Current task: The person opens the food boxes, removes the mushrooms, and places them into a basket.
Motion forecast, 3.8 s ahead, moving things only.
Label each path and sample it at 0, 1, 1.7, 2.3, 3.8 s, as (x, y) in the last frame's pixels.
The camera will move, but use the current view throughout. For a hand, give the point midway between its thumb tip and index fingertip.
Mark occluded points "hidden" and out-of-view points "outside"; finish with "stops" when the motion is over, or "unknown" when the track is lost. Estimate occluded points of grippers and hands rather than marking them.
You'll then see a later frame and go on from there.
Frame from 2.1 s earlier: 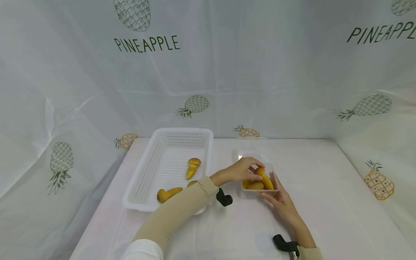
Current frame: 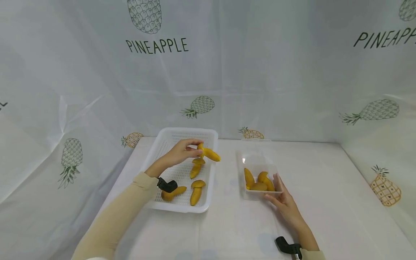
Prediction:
yellow mushroom: (209, 152) (184, 171) stops
left hand: (203, 149) (179, 160) (194, 152) (224, 148) (273, 183)

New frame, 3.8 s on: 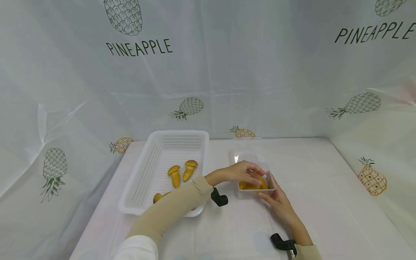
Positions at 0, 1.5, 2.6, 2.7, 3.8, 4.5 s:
yellow mushroom: (251, 186) (253, 185) (253, 181) (253, 181) (247, 169) (217, 158)
left hand: (264, 181) (259, 189) (262, 188) (262, 188) (251, 170) (217, 156)

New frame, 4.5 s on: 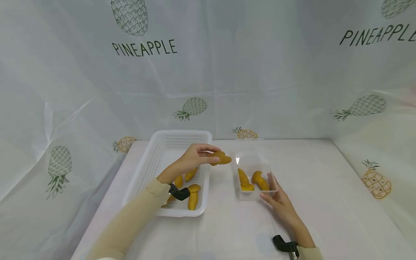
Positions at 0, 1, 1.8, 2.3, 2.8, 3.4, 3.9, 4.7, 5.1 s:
yellow mushroom: (220, 158) (186, 173) (183, 175) stops
left hand: (220, 157) (187, 167) (191, 164) (215, 160) (242, 167) (255, 175) (255, 185) (255, 190) (258, 192)

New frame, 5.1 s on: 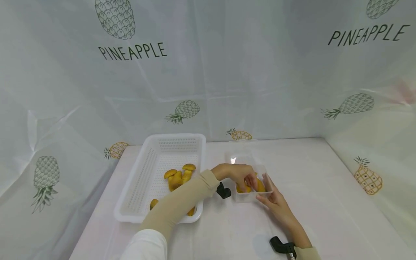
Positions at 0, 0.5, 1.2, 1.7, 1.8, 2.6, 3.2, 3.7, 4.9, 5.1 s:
yellow mushroom: (244, 187) (247, 186) (247, 184) (251, 179) (253, 176) (247, 154) (215, 149) (191, 149) (180, 169) (185, 185)
left hand: (253, 193) (252, 194) (252, 192) (258, 186) (261, 183) (253, 154) (219, 145) (193, 147) (180, 166) (179, 166)

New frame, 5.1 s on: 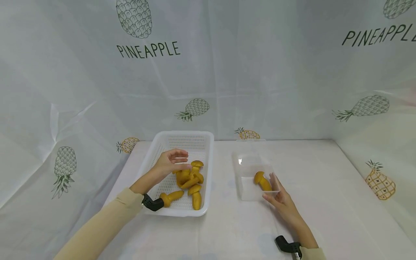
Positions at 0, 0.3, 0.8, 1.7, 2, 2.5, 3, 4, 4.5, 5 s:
left hand: (188, 162) (192, 159) (218, 154) (261, 169) (264, 172) (267, 179) (268, 179) (268, 182) (270, 180) (270, 174)

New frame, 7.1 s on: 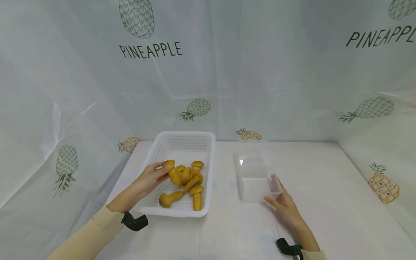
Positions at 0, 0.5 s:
left hand: (167, 166) (162, 174)

